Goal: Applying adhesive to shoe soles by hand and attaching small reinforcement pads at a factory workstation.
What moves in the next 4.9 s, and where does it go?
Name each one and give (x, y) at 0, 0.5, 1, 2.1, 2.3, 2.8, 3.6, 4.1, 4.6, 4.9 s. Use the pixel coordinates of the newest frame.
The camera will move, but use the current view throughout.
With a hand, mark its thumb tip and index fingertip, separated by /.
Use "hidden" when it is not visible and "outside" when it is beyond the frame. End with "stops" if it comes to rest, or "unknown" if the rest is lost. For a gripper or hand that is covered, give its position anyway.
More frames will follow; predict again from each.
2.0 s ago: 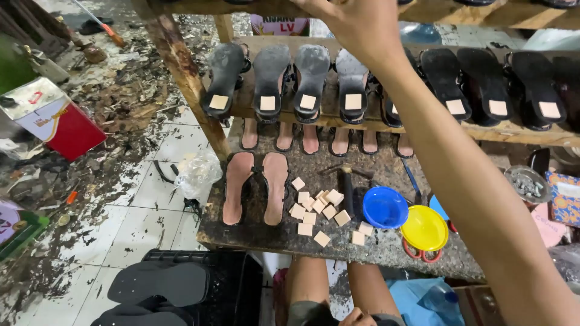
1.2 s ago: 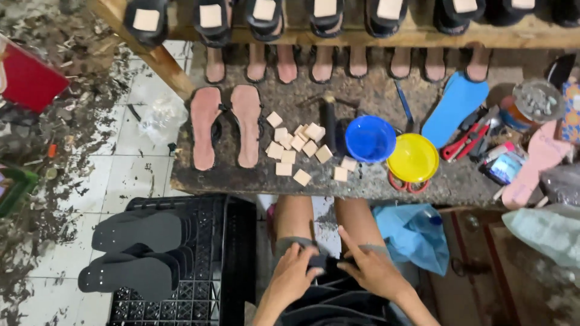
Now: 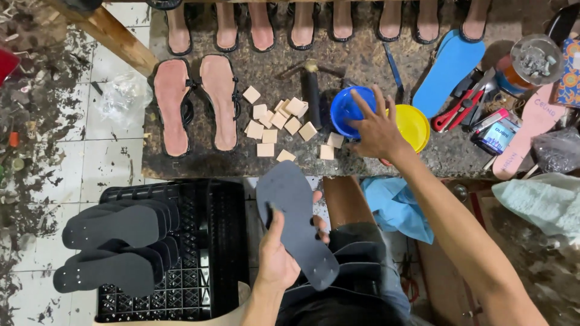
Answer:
black heeled shoe sole: (295, 224) (305, 233) (319, 248) (320, 243) (319, 244) (321, 244) (316, 265) (314, 261) (312, 252) (305, 225)
left hand: (276, 212)/(314, 196) (271, 210)/(322, 200) (287, 247)/(310, 229) (301, 255)/(310, 219) (315, 257)/(305, 216) (284, 262)/(343, 241) (271, 289)/(308, 211) (257, 272)/(309, 215) (263, 225)/(322, 209) (283, 225)/(307, 217)
right hand: (348, 145)/(345, 124) (361, 151)/(362, 142) (329, 280)/(328, 199) (319, 293)/(315, 211) (313, 295)/(303, 222) (337, 230)/(355, 168) (325, 310)/(309, 222) (335, 295)/(320, 215) (329, 272)/(308, 213) (333, 143)/(345, 101)

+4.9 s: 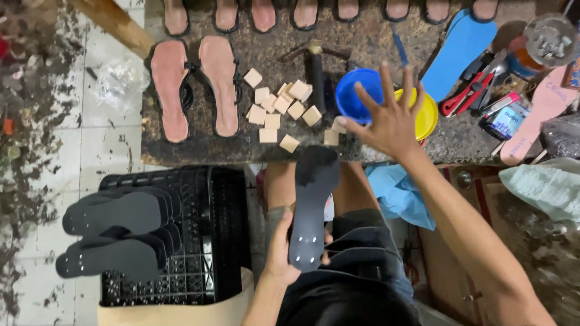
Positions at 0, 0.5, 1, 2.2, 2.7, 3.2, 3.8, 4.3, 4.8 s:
black heeled shoe sole: (311, 208) (311, 202) (340, 217) (340, 203) (342, 196) (336, 189) (333, 194) (335, 208) (310, 216)
left hand: (288, 209)/(313, 201) (273, 218)/(302, 183) (285, 260)/(334, 202) (266, 239)/(325, 200) (267, 224)/(327, 187) (262, 212)/(323, 177) (259, 192)/(331, 175) (269, 176)/(308, 200) (298, 234)/(289, 182)
right hand: (339, 125)/(353, 80) (389, 155)/(356, 148) (346, 293)/(334, 204) (338, 296)/(323, 217) (336, 312)/(324, 231) outside/(319, 243) (341, 314)/(317, 249) (337, 300)/(310, 241) (350, 293)/(315, 214)

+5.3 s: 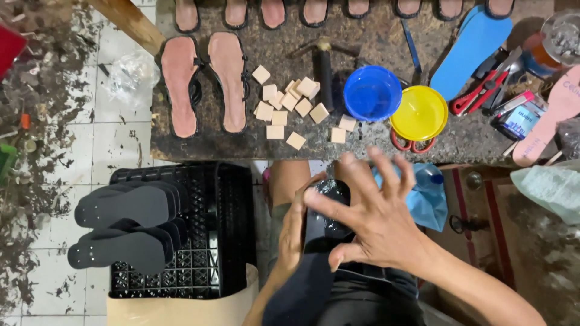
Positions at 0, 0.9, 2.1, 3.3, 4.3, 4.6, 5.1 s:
black heeled shoe sole: (313, 254) (302, 243) (295, 258) (262, 243) (297, 261) (300, 253) (298, 243)
small beige square pad: (295, 140) (295, 140) (295, 140) (310, 159) (324, 210) (325, 203) (314, 190)
left hand: (298, 208)/(310, 184) (303, 227)/(307, 202) (289, 208)/(298, 178) (260, 207)/(263, 180) (296, 213)/(311, 185) (295, 206)/(311, 180) (287, 194)/(314, 174)
right hand: (329, 272)/(308, 201) (389, 167)/(362, 154) (314, 264)/(313, 202) (314, 167)/(321, 120) (325, 208)/(323, 149) (332, 191)/(330, 140) (366, 123)/(375, 105)

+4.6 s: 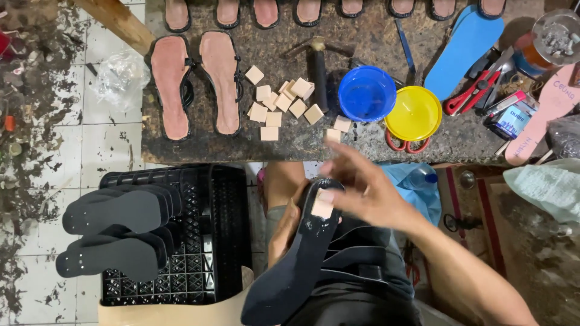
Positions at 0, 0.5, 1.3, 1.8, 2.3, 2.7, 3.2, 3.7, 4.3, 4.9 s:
black heeled shoe sole: (297, 255) (295, 246) (300, 259) (295, 234) (295, 229) (306, 223) (314, 238) (309, 227) (308, 207) (308, 198)
small beige square pad: (323, 205) (310, 192) (326, 197) (301, 174) (301, 171) (316, 159) (329, 171) (314, 159) (303, 141) (297, 130)
left hand: (292, 208)/(307, 180) (284, 196)/(311, 174) (288, 218)/(314, 194) (281, 191)/(311, 184) (301, 189)/(318, 175) (305, 195)/(328, 178) (306, 212)/(305, 185) (298, 199)/(311, 168) (293, 187)/(298, 152) (289, 175)/(323, 156)
right hand: (330, 193)/(327, 140) (362, 121)/(371, 103) (339, 242)/(321, 198) (350, 158)/(352, 124) (364, 118)/(375, 109) (372, 235)/(323, 207) (330, 270)/(318, 197) (321, 309)/(312, 238) outside/(295, 263) (338, 303)/(304, 242)

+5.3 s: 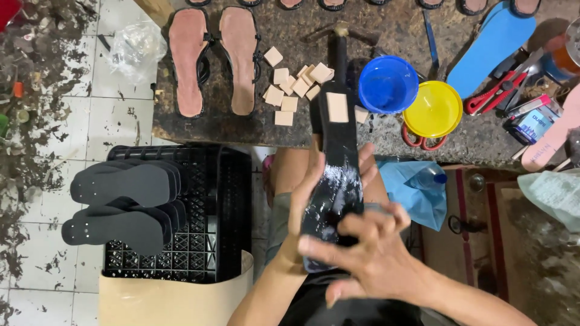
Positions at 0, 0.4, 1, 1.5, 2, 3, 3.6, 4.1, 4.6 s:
black heeled shoe sole: (335, 179) (331, 177) (327, 166) (327, 178) (321, 189) (320, 189) outside hidden hidden
small beige square pad: (337, 108) (327, 105) (329, 93) (335, 107) (333, 122) (391, 236) outside hidden hidden
left hand: (319, 155)/(340, 137) (315, 146)/(341, 125) (310, 143)/(352, 126) (312, 157)/(350, 139) (309, 165)/(346, 148) (297, 157)/(323, 167) (347, 155)/(373, 159) (373, 191)/(361, 187) (357, 244)/(353, 240)
right hand: (327, 304)/(308, 240) (323, 308)/(315, 233) (340, 282)/(316, 225) (332, 271)/(323, 212) (369, 196)/(367, 163) (392, 267)/(441, 190) unknown

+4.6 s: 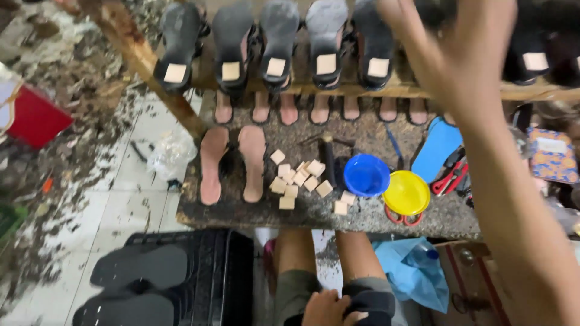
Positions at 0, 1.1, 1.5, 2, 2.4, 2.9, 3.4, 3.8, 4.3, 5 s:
black heeled shoe sole: (362, 303) (360, 281) (329, 264) (329, 271) (340, 270) (341, 275) (343, 275) (343, 278) (344, 259) (352, 272)
left hand: (358, 312)/(354, 309) (355, 286)/(333, 288) (313, 246)/(346, 240) (295, 244)/(340, 238) (305, 247)/(344, 236) (324, 290)/(340, 270) (322, 297)/(345, 275) (335, 309)/(334, 276) (291, 277)/(343, 247) (337, 297)/(336, 248)

